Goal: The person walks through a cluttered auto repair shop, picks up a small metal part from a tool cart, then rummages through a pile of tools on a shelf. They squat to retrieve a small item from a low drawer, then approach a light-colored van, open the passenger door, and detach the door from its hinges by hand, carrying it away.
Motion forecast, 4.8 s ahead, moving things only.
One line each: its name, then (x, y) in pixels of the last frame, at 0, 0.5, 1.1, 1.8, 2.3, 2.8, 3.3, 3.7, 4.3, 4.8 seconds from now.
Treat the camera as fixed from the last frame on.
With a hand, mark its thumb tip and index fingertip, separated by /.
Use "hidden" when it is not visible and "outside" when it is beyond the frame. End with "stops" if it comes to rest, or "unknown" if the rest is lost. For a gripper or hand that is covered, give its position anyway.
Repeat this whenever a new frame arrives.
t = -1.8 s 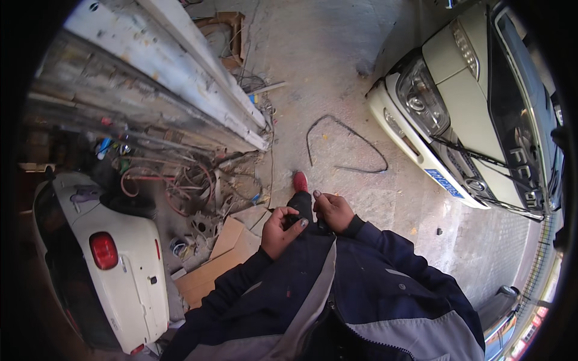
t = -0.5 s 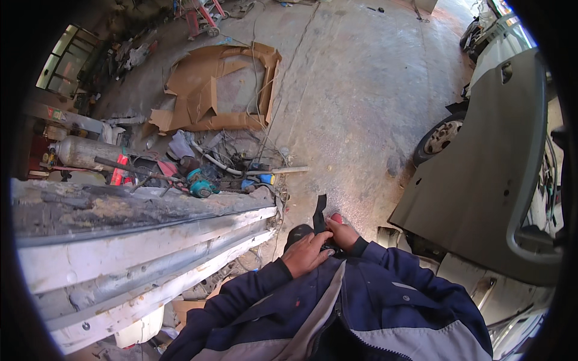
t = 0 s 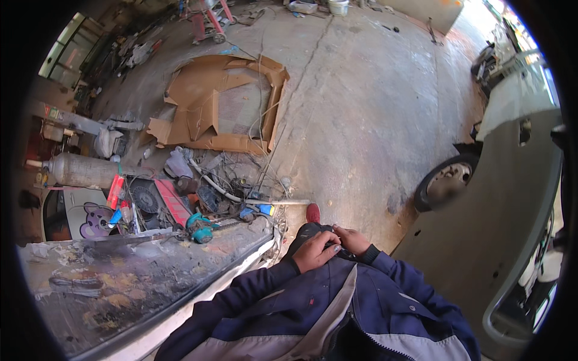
left hand: (336, 251)/(336, 244) (329, 190)/(325, 183) (357, 134)/(349, 133) (329, 117)/(328, 123) (296, 121)/(292, 114) (299, 112)/(281, 86) (298, 82)/(271, 71) (302, 53)/(287, 54) (298, 24)/(294, 26) (283, 6)/(280, 8)
right hand: (332, 235)/(329, 230) (328, 190)/(322, 186) (337, 139)/(335, 144) (349, 125)/(340, 126) (326, 133)/(325, 138) (310, 121)/(300, 123) (297, 86)/(293, 92) (304, 59)/(298, 59) (298, 20)/(294, 24) (290, 15)/(288, 16)

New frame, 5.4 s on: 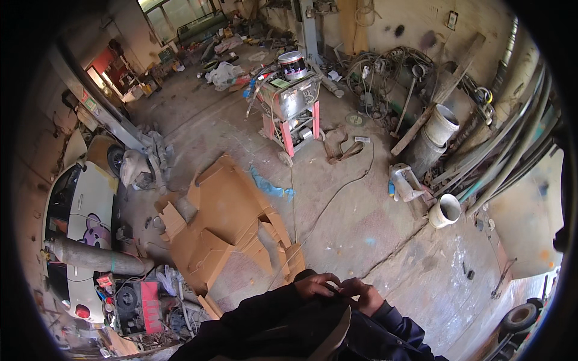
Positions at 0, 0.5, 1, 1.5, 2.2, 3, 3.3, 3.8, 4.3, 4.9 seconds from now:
left hand: (329, 295)/(341, 286) (307, 202)/(317, 204) (287, 176)/(288, 173) (272, 133)/(273, 138) (252, 90)/(257, 87) (248, 104)/(249, 105) (252, 104)/(259, 104) (252, 105)/(257, 106) (251, 102)/(257, 102) (255, 106)/(261, 108)
right hand: (344, 300)/(341, 287) (316, 208)/(307, 202) (291, 146)/(288, 149) (297, 109)/(298, 111) (248, 99)/(249, 105) (251, 93)/(252, 96) (252, 93)/(253, 93) (255, 94)/(257, 93) stops

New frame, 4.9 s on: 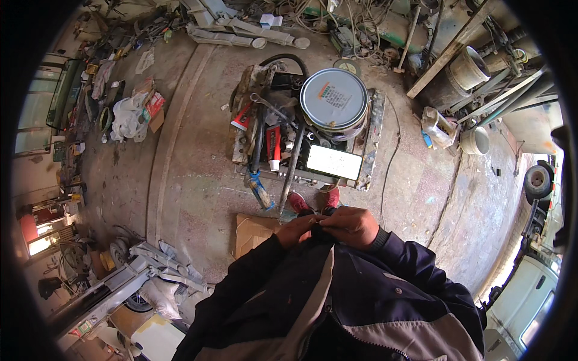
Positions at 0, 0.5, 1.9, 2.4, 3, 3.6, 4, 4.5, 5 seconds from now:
red tube with white cap: (273, 145) (273, 145) (273, 145) (273, 145) (273, 145) (268, 141) (248, 132) (273, 134) (276, 128)
thick black hose: (301, 134) (301, 134) (301, 134) (301, 134) (301, 134) (288, 118) (238, 95) (284, 105) (298, 97)
left hand: (315, 225)/(323, 217) (322, 219)/(323, 221) (288, 166)/(277, 170) (288, 165)/(282, 169) (290, 167)/(284, 163) (268, 171)/(257, 157) (238, 136)/(224, 127) (266, 157)/(254, 152) (276, 122)/(277, 113)
right hand: (328, 231)/(325, 223) (336, 231)/(334, 225) (369, 210)/(368, 212) (362, 220)/(360, 223) (355, 224)/(355, 222) (334, 215)/(335, 211) (329, 219)/(329, 215) (332, 219)/(335, 213) (349, 167)/(358, 149)

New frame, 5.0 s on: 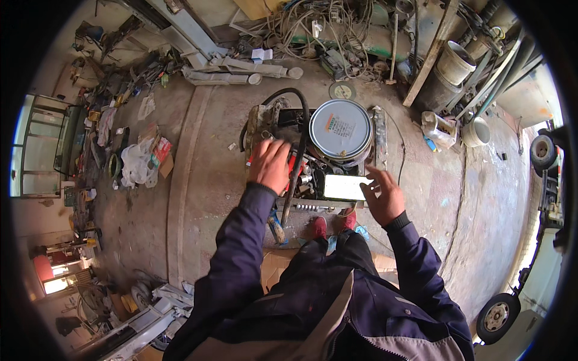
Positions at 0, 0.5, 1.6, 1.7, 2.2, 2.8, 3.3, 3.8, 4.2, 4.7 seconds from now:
paint can with grey lid: (340, 131) (340, 131) (340, 131) (340, 131) (340, 131) (313, 130) (260, 153) stops
small crumpled plastic bag: (288, 137) (288, 150) (295, 174) (295, 175) (299, 144) stops
left hand: (289, 158)/(288, 149) (282, 169)/(285, 162) (300, 198)/(297, 198) (300, 200)/(296, 200) (293, 172)/(285, 164) (277, 139)/(279, 129) (230, 150)/(230, 141) (226, 153)/(227, 146) (226, 152)/(227, 146) (234, 157)/(232, 145)
right hand: (363, 189)/(368, 171) (371, 220)/(370, 215) (351, 216)/(350, 212) (350, 215)/(349, 210) (378, 168)/(384, 157) (307, 161)/(353, 135) (255, 191)/(296, 154) (297, 182)/(303, 171) (283, 186)/(298, 166) (265, 197)/(298, 160)

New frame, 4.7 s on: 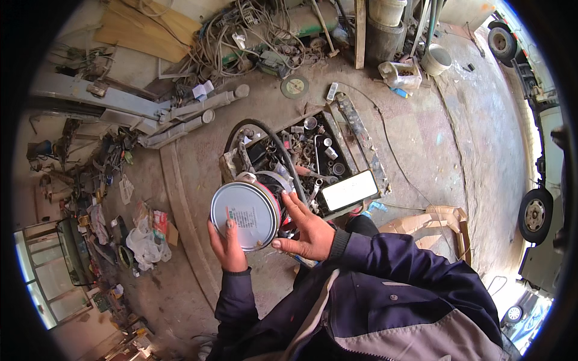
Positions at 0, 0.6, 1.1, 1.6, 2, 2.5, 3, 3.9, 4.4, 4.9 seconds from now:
paint can with grey lid: (249, 212) (322, 157) (320, 149) (320, 149) (320, 149) hidden hidden hidden hidden hidden
left hand: (228, 222)/(220, 209) (303, 164)/(288, 150) (305, 195)/(287, 179) (261, 305)/(264, 294) (220, 306)/(220, 297) (159, 272)/(160, 269) (124, 249)/(126, 244) (127, 242)/(131, 247) (116, 218)/(118, 223) (88, 180)/(90, 181)
right hand: (277, 247)/(289, 193) (335, 186)/(357, 145) (375, 173)/(374, 156) (289, 280)/(286, 278) (218, 292)/(225, 289) (159, 268)/(163, 263) (126, 230)/(132, 229) (140, 180)/(144, 178) (142, 172)/(144, 170) (129, 173)/(132, 171)

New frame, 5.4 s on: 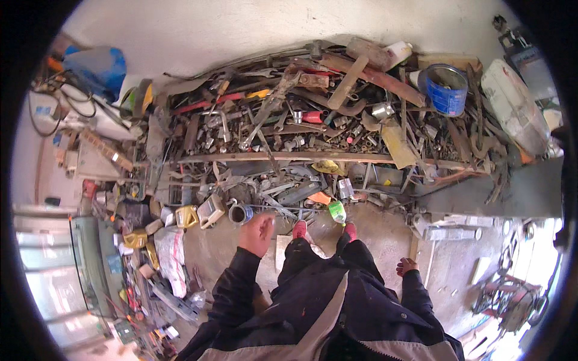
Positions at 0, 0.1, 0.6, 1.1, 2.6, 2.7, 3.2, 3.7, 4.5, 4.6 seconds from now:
left hand: (272, 225)/(271, 220) (269, 200)/(270, 194) (292, 148)/(298, 138) (295, 144)/(299, 141) (211, 178)/(209, 170) (207, 179)/(204, 170) (223, 174)/(214, 159) (205, 223)/(199, 215) (174, 189)/(169, 182) (172, 188)/(167, 182)
right hand: (401, 257)/(400, 259) (396, 268)/(395, 269) (346, 295)/(342, 296) (354, 293)/(351, 293) (364, 279)/(363, 280) (364, 278)/(363, 279) (362, 271)/(361, 271) (364, 259)/(364, 260) (296, 266)/(300, 268) (298, 267)/(301, 267)

